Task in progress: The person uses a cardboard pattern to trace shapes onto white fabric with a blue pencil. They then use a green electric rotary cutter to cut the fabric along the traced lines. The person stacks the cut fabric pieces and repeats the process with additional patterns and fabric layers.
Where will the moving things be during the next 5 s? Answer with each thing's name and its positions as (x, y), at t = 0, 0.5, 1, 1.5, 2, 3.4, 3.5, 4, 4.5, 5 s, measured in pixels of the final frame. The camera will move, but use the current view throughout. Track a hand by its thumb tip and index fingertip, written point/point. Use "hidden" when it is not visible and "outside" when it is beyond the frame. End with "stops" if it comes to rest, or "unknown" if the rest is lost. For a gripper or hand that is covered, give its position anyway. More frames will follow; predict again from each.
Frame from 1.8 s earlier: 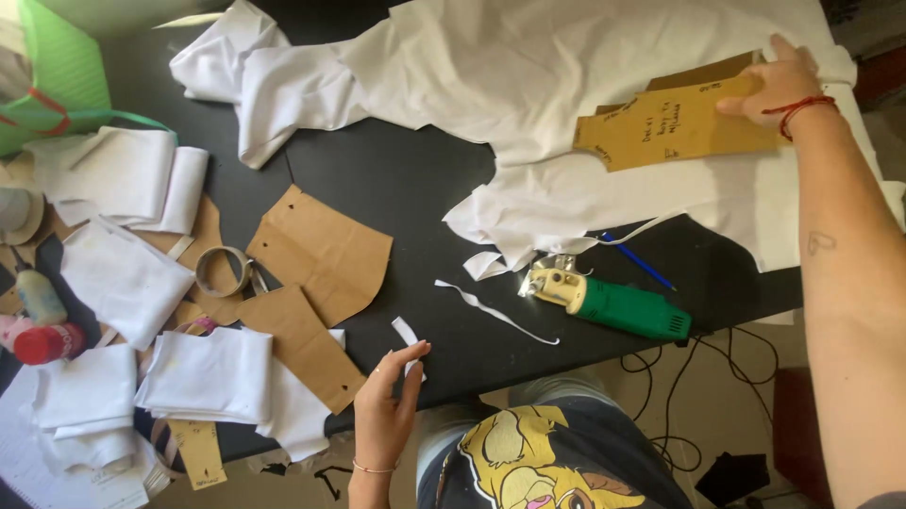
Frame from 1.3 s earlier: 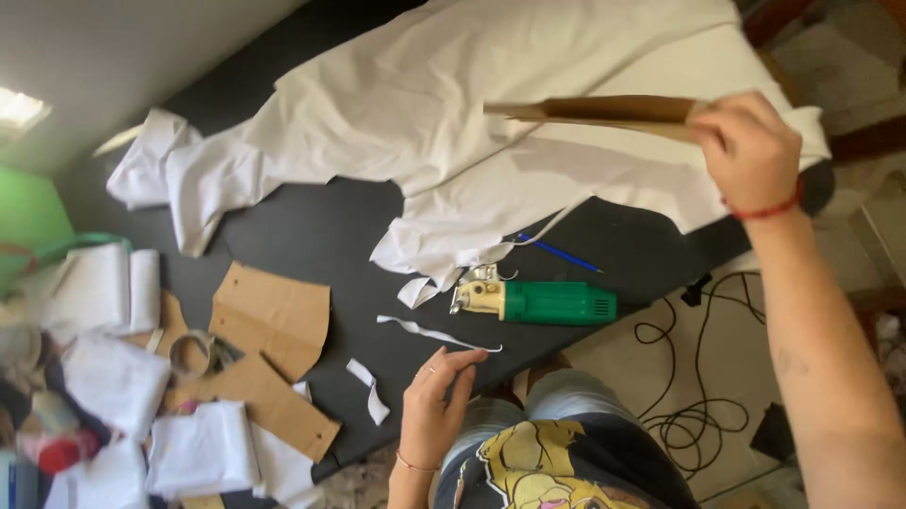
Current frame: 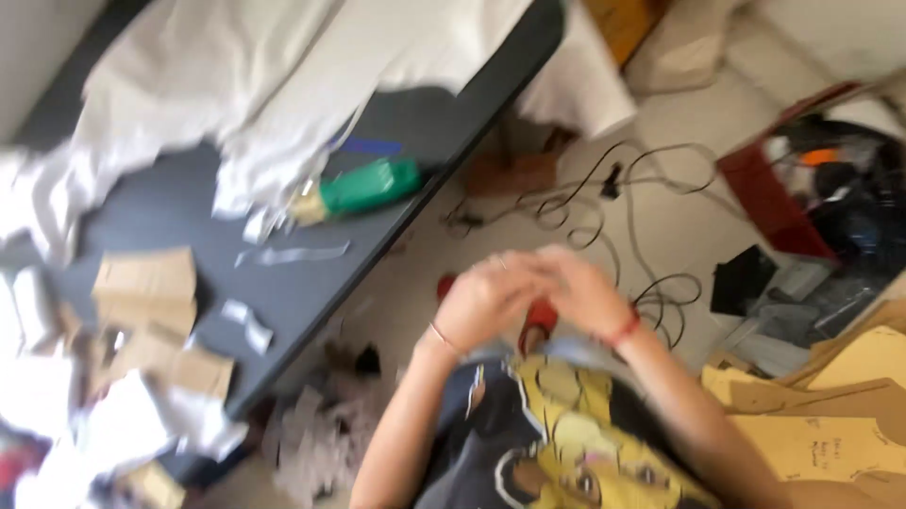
green electric rotary cutter: (354, 192) (356, 199) (410, 187) (446, 118) (409, 107) (266, 247) (263, 253) (268, 282) (268, 296) (267, 291)
large white fabric sheet: (255, 85) (255, 85) (255, 85) (294, 40) (265, 59) (300, 115) stops
thin white fabric scraps: (283, 254) (283, 254) (283, 254) (312, 236) (336, 236) (321, 291) (313, 283) (323, 342) (293, 365) (308, 399)
left hand: (545, 296)/(552, 288) (264, 298)/(269, 300) (253, 213)/(252, 206) (325, 164)/(309, 169) (308, 211)/(306, 218) (232, 310)/(222, 302) (228, 300)/(228, 290) (235, 357)/(246, 351) (197, 388)/(203, 382) (201, 428)/(210, 426)
right hand: (539, 290)/(525, 270) (368, 222)/(330, 184) (402, 196)/(395, 167) (423, 131)/(441, 105) (389, 128)/(398, 89) (252, 278)/(244, 253) (250, 286)/(241, 260) (264, 317)/(241, 283) (261, 329)/(237, 293) (260, 327)/(237, 287)

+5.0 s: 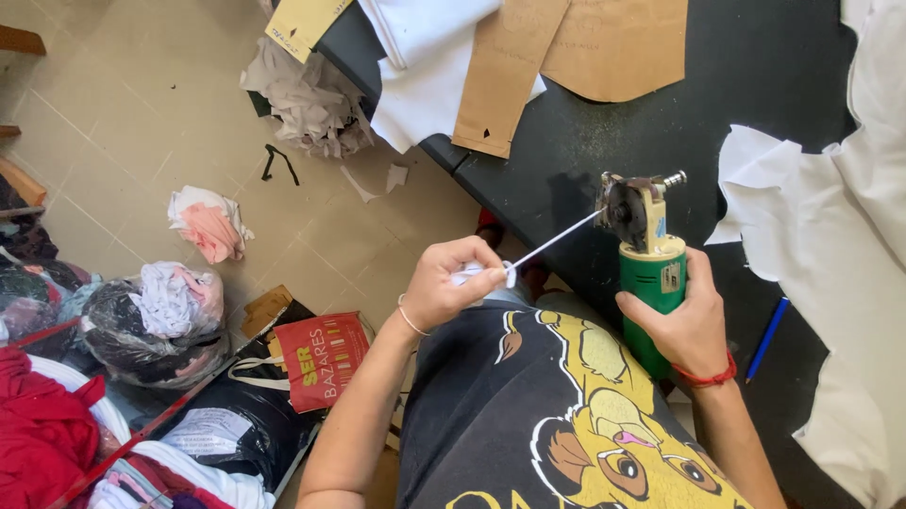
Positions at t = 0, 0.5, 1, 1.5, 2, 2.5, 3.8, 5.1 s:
green electric rotary cutter: (648, 271) (604, 265) (589, 286) (596, 275) (664, 271) (646, 266) (772, 342) (813, 355)
blue pencil: (767, 338) (767, 338) (767, 338) (767, 338) (767, 338) (767, 338) (767, 338) (875, 447)
large white fabric sheet: (849, 240) (849, 240) (849, 240) (849, 240) (849, 240) (849, 240) (892, 266) (866, 268)
thin white fabric scraps: (481, 274) (471, 338) (440, 198) (483, 190) (516, 200) (285, 124) hidden hidden
left hand: (507, 274)/(506, 277) (484, 361)/(474, 361) (475, 203)/(472, 206) (580, 222)/(570, 214) (555, 237)/(554, 200) (304, 119)/(300, 126) (741, 184)/(737, 157) (832, 257)/(804, 251)
right hand: (618, 299)/(668, 247) (596, 286)/(641, 250) (597, 301)/(622, 261) (605, 294)/(624, 250) (645, 306)/(689, 268) (632, 299)/(678, 254) (677, 334)/(740, 310) (846, 462)/(872, 456)

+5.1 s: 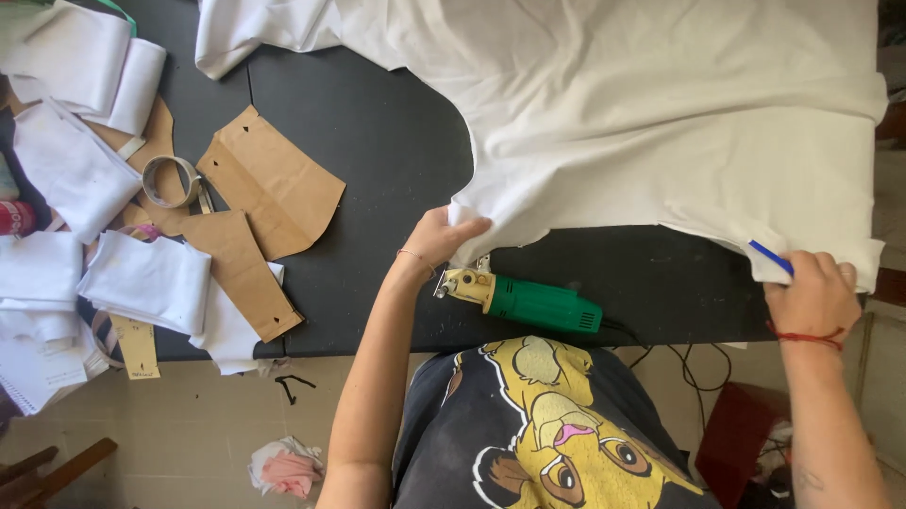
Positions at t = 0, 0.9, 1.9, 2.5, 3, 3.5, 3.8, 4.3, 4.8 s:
green electric rotary cutter: (524, 298) (524, 298) (353, 287) (365, 279) stops
blue pencil: (773, 257) (582, 322) (355, 305) (345, 289) (525, 236) (728, 175) (670, 198) (642, 200) (651, 200)
large white fabric sheet: (651, 120) (601, 161) (601, 161) (601, 161) (601, 161) (601, 161) (662, 118) (664, 133) (664, 133)
folding brown cardboard sleeve pattern: (243, 271) (243, 271) (229, 257) (227, 276) (341, 251) (614, 187) (585, 211) (567, 217) (571, 216)
left hand: (486, 225)/(478, 231) (404, 267)/(395, 259) (277, 307)/(237, 294) (251, 324)/(238, 308) (288, 365)/(299, 367) (491, 277)/(499, 278) (482, 296)/(486, 300) (557, 257)/(562, 227) (562, 269)/(569, 229)
right hand: (774, 285)/(784, 264) (579, 340)/(582, 302) (345, 325)/(370, 260) (329, 303)/(325, 290) (392, 238)/(375, 238) (675, 188)/(687, 170) (644, 214)/(663, 196) (623, 219)/(635, 188) (624, 221)/(644, 190)

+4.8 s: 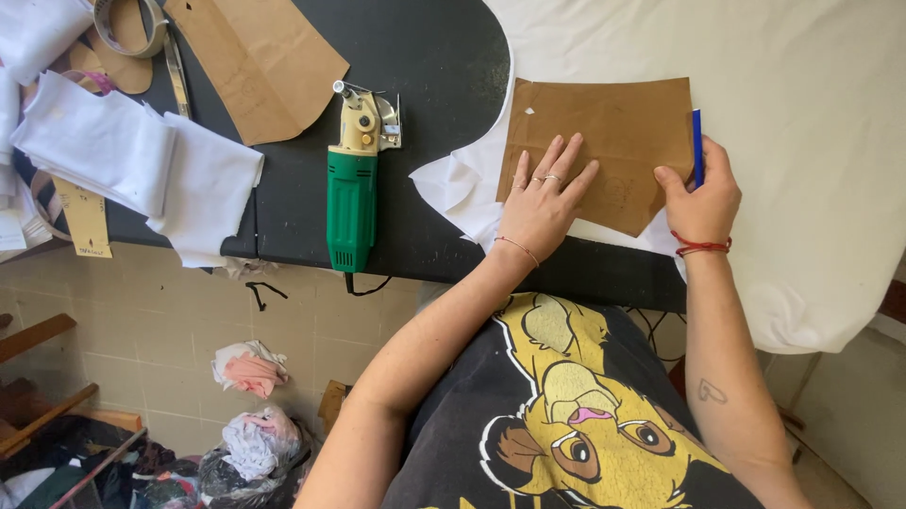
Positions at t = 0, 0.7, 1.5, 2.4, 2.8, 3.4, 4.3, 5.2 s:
blue pencil: (698, 147) (731, 117) (539, 46) (737, 85) (718, 129) (676, 295) (680, 248) (720, 188)
folding brown cardboard sleeve pattern: (602, 151) (595, 156) (595, 156) (595, 156) (595, 156) (595, 156) (595, 156) (550, 32)
left hand: (575, 210)/(597, 165) (556, 210)/(593, 167) (549, 211)/(581, 172) (571, 203)/(594, 170) (641, 177)/(658, 161) (608, 215)/(667, 166) (515, 192)/(542, 162) (370, 58)/(382, 91)
right hand: (659, 167)/(693, 134) (700, 115)/(675, 122) (511, 72)/(512, 72) (704, 75)/(706, 76) (715, 113)/(710, 105) (666, 271)/(663, 265) (652, 244)/(651, 236) (381, 214)/(410, 159)

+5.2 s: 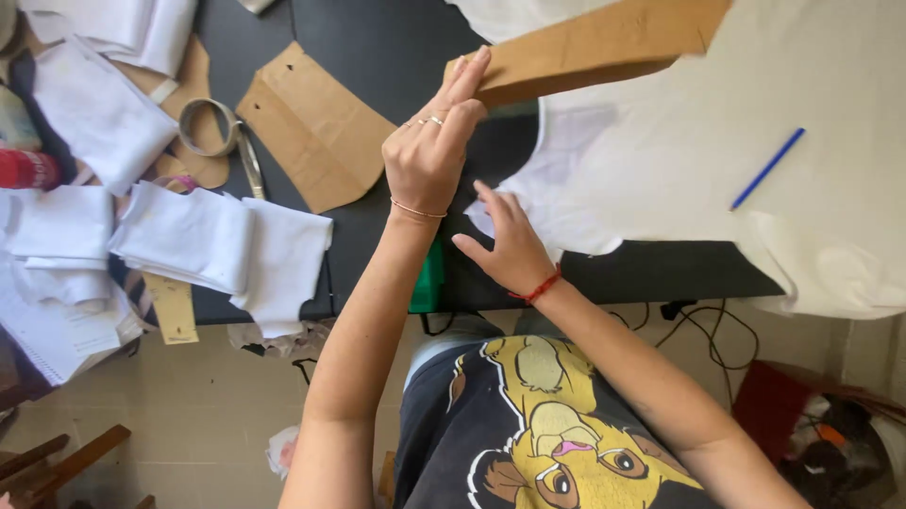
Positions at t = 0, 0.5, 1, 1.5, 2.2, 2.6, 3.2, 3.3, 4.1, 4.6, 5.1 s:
green electric rotary cutter: (428, 276) (401, 212) (579, 296) (710, 311) (741, 251) (772, 208) (777, 128) (774, 115) (790, 62) (713, 68) (630, 74)
folding brown cardboard sleeve pattern: (595, 49) (451, 76) stops
left hand: (463, 92)/(471, 120) (364, 126)/(395, 109) (407, 180)/(429, 177) (642, 240)/(669, 220) (652, 230)/(671, 221) (651, 230)/(667, 223) (615, 233)/(612, 224) (602, 234)/(598, 223) (575, 226)/(583, 231) (566, 225)/(578, 232) (562, 222)/(572, 232)
right hand: (458, 242)/(476, 188) (377, 238)/(422, 197) (555, 324)/(573, 277) (669, 316)/(720, 309) (707, 246)/(751, 250) (744, 214)/(773, 205) (752, 153)/(776, 129) (749, 142)/(773, 118) (807, 107)/(789, 65) (738, 104)/(712, 66) (658, 109)/(639, 73)

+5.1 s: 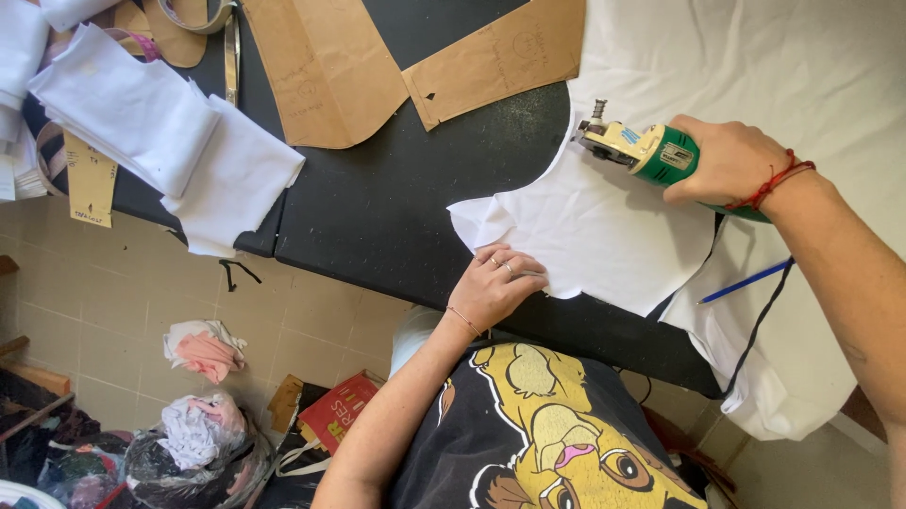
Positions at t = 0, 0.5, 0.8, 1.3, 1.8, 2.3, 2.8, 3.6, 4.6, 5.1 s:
green electric rotary cutter: (662, 154) (669, 254) (722, 393) (720, 345) (684, 319) (629, 289) (584, 284) (519, 308) (528, 240) (499, 277)
white fabric offcut: hidden hidden hidden hidden hidden hidden hidden (487, 226) (361, 277) hidden
left hand: (537, 268)/(542, 282) (530, 275)/(528, 276) (525, 277)/(525, 281) (526, 281)/(525, 286) (521, 279)/(523, 283) (520, 276)/(519, 282) (498, 277)/(484, 272) (480, 253)/(477, 257) (313, 285)/(322, 283) (128, 258)/(108, 240)
right hand: (671, 199)/(670, 152) (670, 311)/(677, 253) (722, 427)/(725, 374) (725, 386)/(727, 335) (692, 360)/(688, 307) (637, 330)/(637, 280) (581, 328)/(596, 287) (485, 297)/(534, 305) (501, 246)/(526, 229) (470, 296)/(515, 276)

